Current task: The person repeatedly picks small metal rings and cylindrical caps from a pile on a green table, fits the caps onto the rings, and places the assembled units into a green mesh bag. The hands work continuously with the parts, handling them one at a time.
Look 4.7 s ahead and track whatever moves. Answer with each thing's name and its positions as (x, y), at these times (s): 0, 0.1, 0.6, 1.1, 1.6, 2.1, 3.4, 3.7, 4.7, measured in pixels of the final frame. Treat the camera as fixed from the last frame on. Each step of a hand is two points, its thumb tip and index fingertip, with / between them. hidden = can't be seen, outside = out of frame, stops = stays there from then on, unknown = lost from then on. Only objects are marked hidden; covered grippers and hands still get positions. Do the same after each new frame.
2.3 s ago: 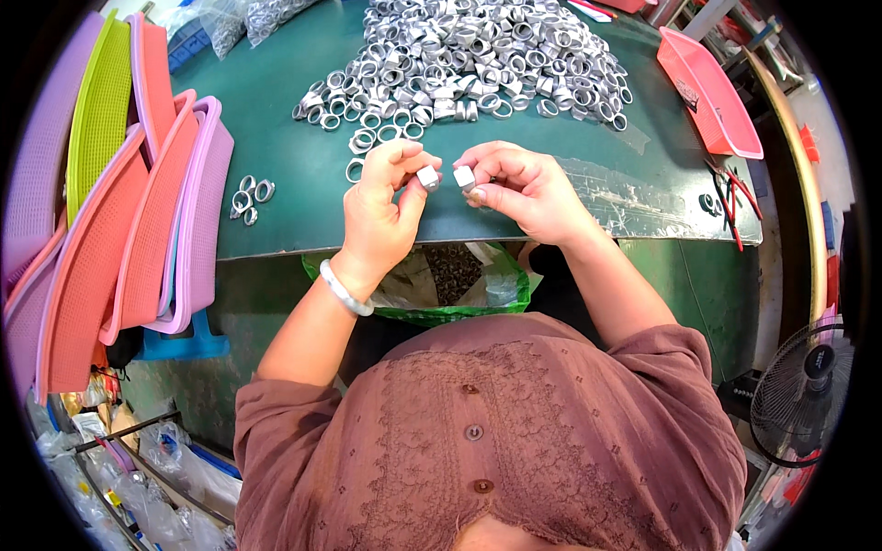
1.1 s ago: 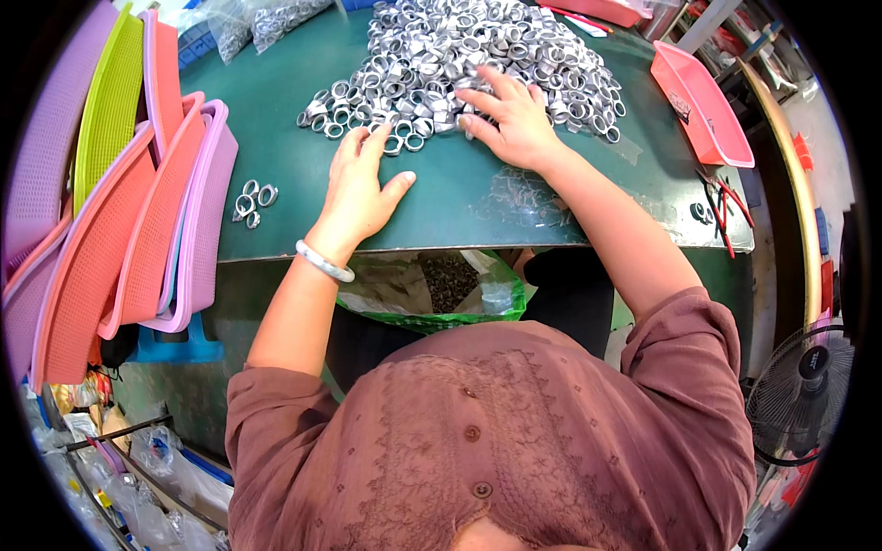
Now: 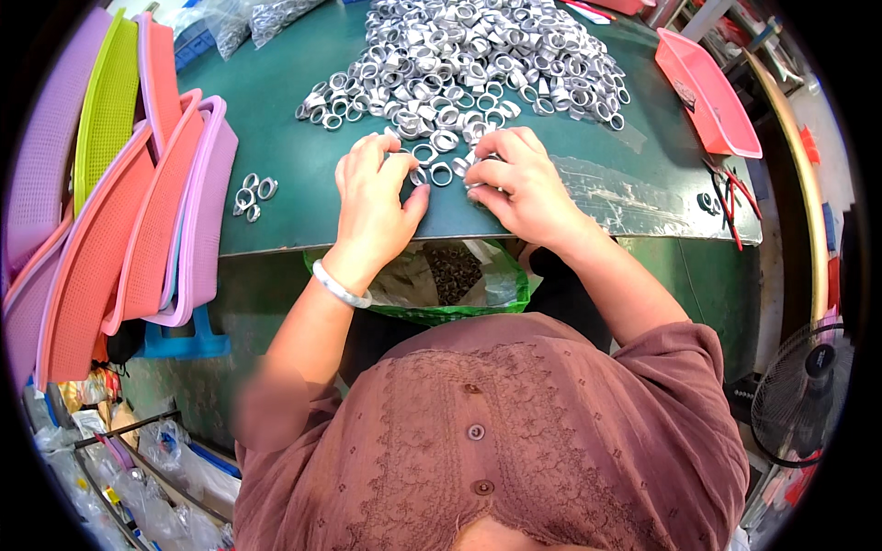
silver metal ring: (418, 175) (406, 175) (335, 174) (280, 177) stops
silver metal ring: (471, 183) (482, 181) (495, 186) (492, 182) (486, 205) hidden hidden hidden hidden
silver metal ring: (441, 174) (441, 174) (441, 174) (448, 176) (456, 215) hidden hidden hidden hidden
silver metal ring: hidden hidden hidden hidden hidden (494, 187) (476, 224) (470, 242) hidden
left hand: (419, 189)/(413, 165) (408, 186)/(399, 164) (321, 162)/(319, 140) (448, 182)/(439, 165) (453, 230)/(438, 186) (447, 258)/(439, 238) (431, 230)/(438, 222) (427, 245)/(435, 236) (459, 175)/(469, 181)
right hand: (479, 195)/(476, 182) (487, 188)/(486, 177) (495, 181)/(497, 172) (504, 202)/(504, 193) (497, 224)/(494, 213) (503, 198)/(517, 183) (476, 237)/(475, 187) (473, 259)/(469, 216) (505, 186)/(497, 179)

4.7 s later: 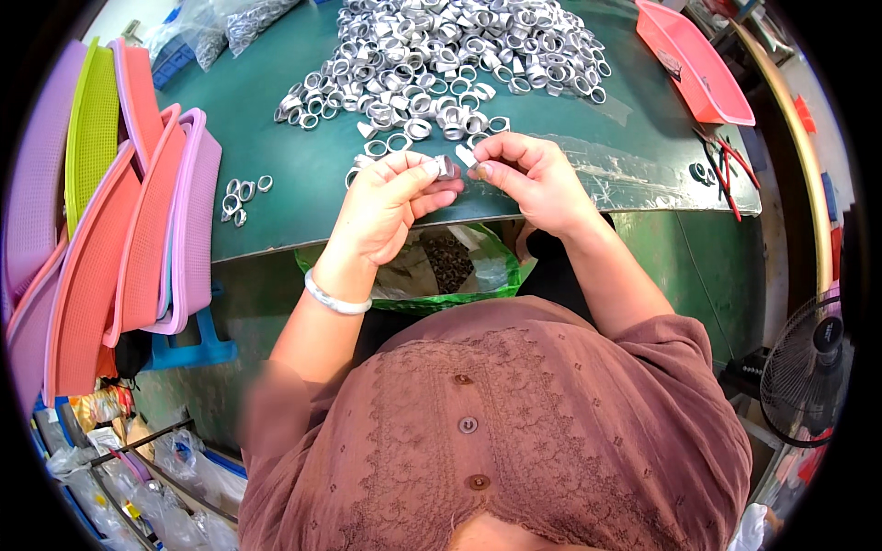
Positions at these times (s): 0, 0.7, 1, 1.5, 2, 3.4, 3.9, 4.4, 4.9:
silver metal ring: (444, 167) (412, 221) (372, 241) (366, 219) (356, 211) (420, 267) hidden hidden hidden
silver metal ring: (466, 156) (365, 151) (258, 181) (263, 175) stops
silver metal ring: (354, 176) (354, 176) (358, 177) (362, 177) (376, 205) (426, 261) hidden hidden hidden
silver metal ring: hidden hidden hidden hidden (363, 163) (363, 163) (366, 162) (318, 220) (316, 235)
silver metal ring: hidden hidden hidden hidden hidden hidden (406, 156) (349, 200) (284, 173)
left hand: (429, 162)/(440, 167) (387, 213)/(401, 219) (349, 232)/(369, 238) (351, 227)/(369, 217) (353, 226)/(361, 213) (410, 273)/(406, 254) (361, 165)/(354, 153) (328, 210)/(309, 188) (325, 227)/(317, 216)
right hand: (478, 169)/(470, 162) (381, 158)/(377, 152) (288, 171)/(275, 169) (385, 175)/(353, 164) (389, 220)/(375, 196) (428, 238)/(432, 201) (419, 161)/(415, 156) (363, 208)/(362, 196) (386, 154)/(381, 145)

